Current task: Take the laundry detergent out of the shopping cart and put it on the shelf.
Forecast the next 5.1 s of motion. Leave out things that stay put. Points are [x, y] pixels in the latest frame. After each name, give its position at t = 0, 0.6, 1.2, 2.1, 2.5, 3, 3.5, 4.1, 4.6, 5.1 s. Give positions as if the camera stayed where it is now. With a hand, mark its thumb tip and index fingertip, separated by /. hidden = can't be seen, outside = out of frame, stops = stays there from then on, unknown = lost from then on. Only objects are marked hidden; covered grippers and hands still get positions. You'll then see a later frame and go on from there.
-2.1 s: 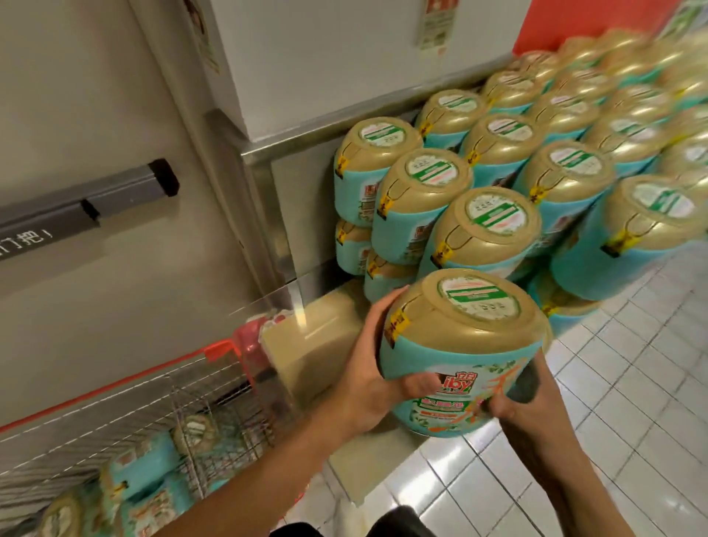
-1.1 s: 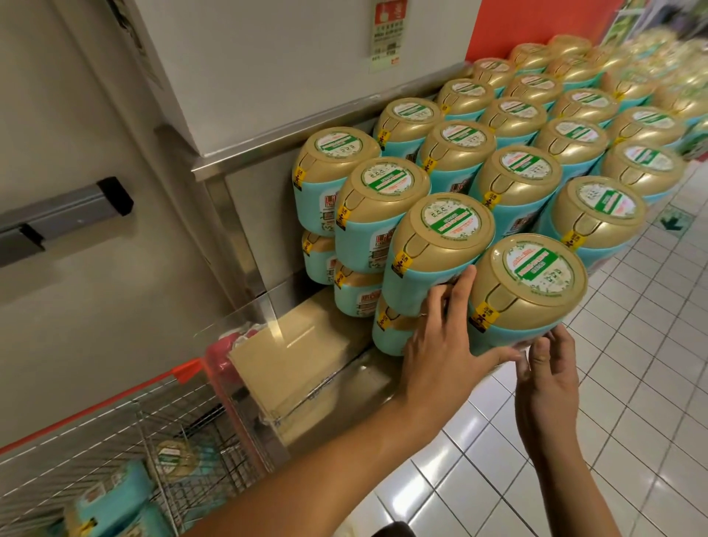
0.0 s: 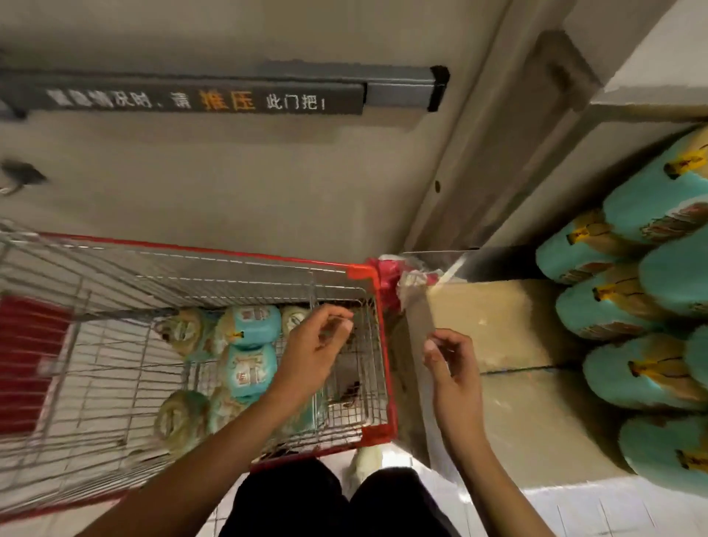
teal detergent jug with gold lid: [184, 421] [184, 421] [186, 418] [178, 394] [216, 368] [377, 345] [475, 344] [497, 283] [503, 248] [502, 250]
left hand: [349, 323]/[353, 318] [146, 362]/[149, 360] [179, 413]/[142, 413] [147, 389]/[142, 371] [151, 338]/[157, 322] [360, 348]/[349, 316] [487, 384]/[459, 302] [492, 321]/[488, 249] [494, 283]/[481, 218] [427, 294]/[420, 268]
right hand: [427, 344]/[430, 336] [230, 341]/[233, 337] [186, 397]/[189, 392] [168, 357]/[177, 355] [225, 323]/[219, 335] [426, 324]/[409, 333] [526, 350]/[522, 322] [553, 294]/[533, 281] [558, 252]/[534, 247] [474, 303]/[460, 311]

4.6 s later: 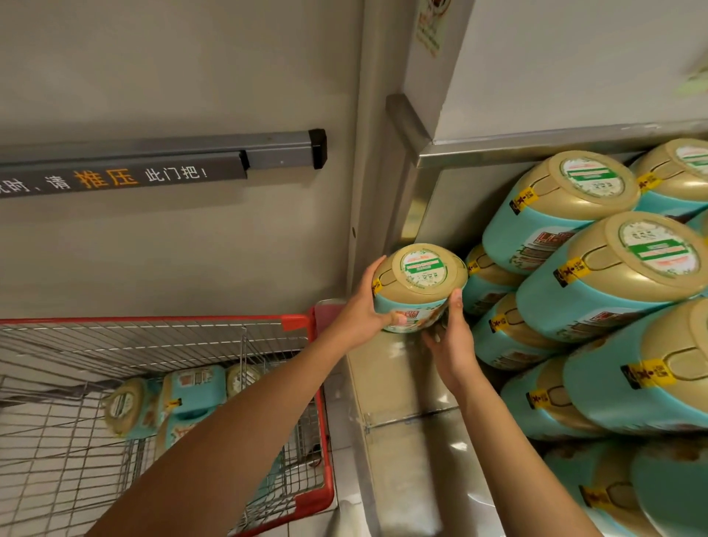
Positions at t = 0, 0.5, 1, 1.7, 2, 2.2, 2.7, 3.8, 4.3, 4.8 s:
teal detergent jug with gold lid: [417, 288] [431, 284] stops
teal detergent jug with gold lid: [180, 432] [180, 432] [180, 432] [180, 432] [186, 434] [194, 436] [186, 441] [155, 442] [247, 373] [392, 292]
left hand: [403, 325]/[385, 262] [333, 345]/[324, 318] [154, 404]/[157, 396] [133, 451]/[134, 455] [159, 441]/[153, 444] [176, 443]/[166, 442] [178, 438]/[162, 438] [145, 446]/[135, 397] [235, 388]/[222, 302] [406, 322]/[391, 224]
right hand: [452, 290]/[438, 286] [382, 349]/[372, 358] [217, 381]/[215, 379] [187, 420]/[194, 425] [214, 422]/[218, 427] [216, 410]/[223, 420] [207, 417]/[211, 423] [204, 410]/[211, 403] [311, 370]/[311, 353] [412, 328]/[447, 290]

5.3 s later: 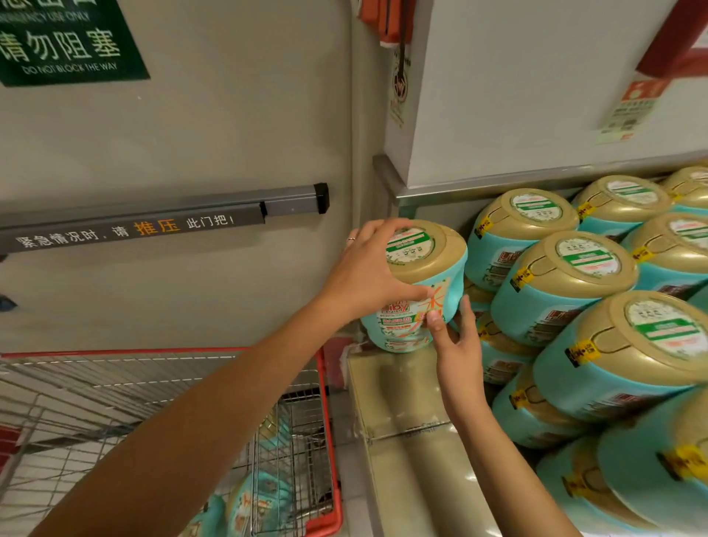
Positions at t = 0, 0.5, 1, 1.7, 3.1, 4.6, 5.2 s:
teal detergent jug with gold lid: [416, 279] [428, 257] stops
teal detergent jug with gold lid: [205, 518] [205, 518] [205, 518] [205, 518] [189, 526] [178, 457] [312, 399]
left hand: [430, 293]/[413, 223] [451, 269]/[433, 211] [443, 270]/[429, 210] [218, 368]/[214, 352] outside [143, 425]/[144, 434] [297, 415]/[272, 368]
right hand: [430, 310]/[460, 290] [421, 300]/[455, 279] [421, 302]/[453, 280] [289, 380]/[292, 371] [208, 494]/[215, 489] [218, 428]/[219, 434] [358, 383]/[346, 378]

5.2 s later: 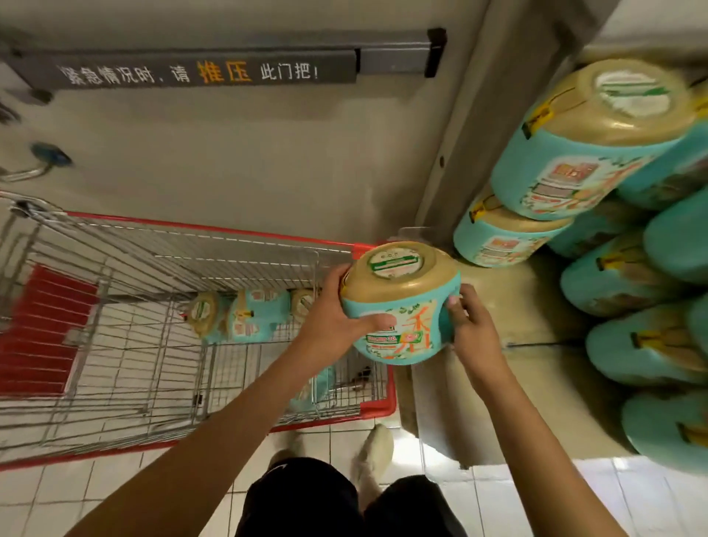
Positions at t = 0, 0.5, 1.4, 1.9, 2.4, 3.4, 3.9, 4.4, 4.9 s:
teal detergent jug with gold lid: [400, 303] [497, 312] [533, 278] [531, 284] stops
teal detergent jug with gold lid: [313, 387] [313, 387] [313, 387] [313, 387] [313, 387] [313, 387] [300, 377] [307, 377] [262, 358]
left hand: [397, 319]/[362, 266] [483, 347]/[469, 279] [520, 315]/[501, 246] [442, 311]/[438, 300] [301, 333]/[304, 328] [242, 370]/[242, 374] [256, 381]/[259, 388] [275, 373]/[286, 379] [232, 345]/[244, 351]
right hand: [451, 295]/[438, 287] [538, 318]/[544, 287] [580, 307]/[565, 294] [490, 338]/[493, 322] [349, 333]/[346, 322] [289, 351]/[293, 355] [301, 360]/[308, 356] [314, 359]/[318, 356] [283, 353]/[281, 358]

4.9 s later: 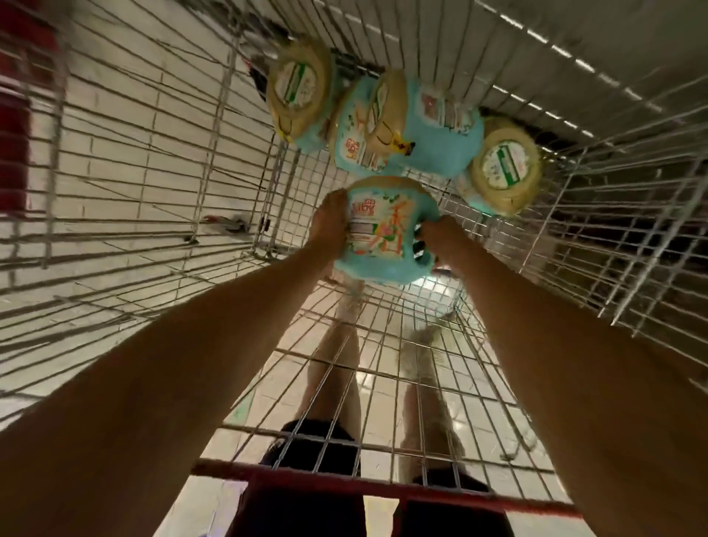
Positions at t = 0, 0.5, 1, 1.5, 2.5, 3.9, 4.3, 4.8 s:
teal detergent jug with gold lid: [385, 230] [420, 251] [617, 522] outside hidden hidden hidden hidden
left hand: [345, 194]/[362, 211] [359, 180]/[394, 218] [578, 399]/[553, 391] unknown
right hand: [421, 235]/[414, 242] [469, 254]/[456, 254] [691, 472]/[649, 480] outside unknown

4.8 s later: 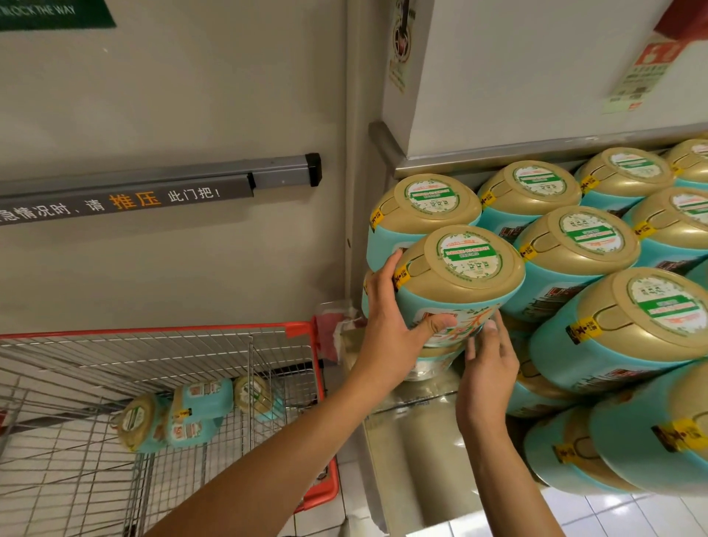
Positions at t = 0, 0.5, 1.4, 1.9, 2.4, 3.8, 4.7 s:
teal detergent jug with gold lid: [202, 400] [202, 400] [202, 400] [202, 400] [199, 397] [163, 393] [303, 378]
left hand: [452, 319]/[398, 253] [410, 330]/[379, 282] [129, 393]/[132, 389] [105, 427]/[107, 427] [176, 400]/[168, 417] [114, 367]/[138, 373] [268, 342]/[278, 342]
right hand: [488, 324]/[490, 305] [458, 354]/[465, 340] [199, 388]/[200, 382] [167, 398]/[171, 398] [204, 383]/[208, 382] [202, 379]/[194, 377] [345, 376]/[335, 372]

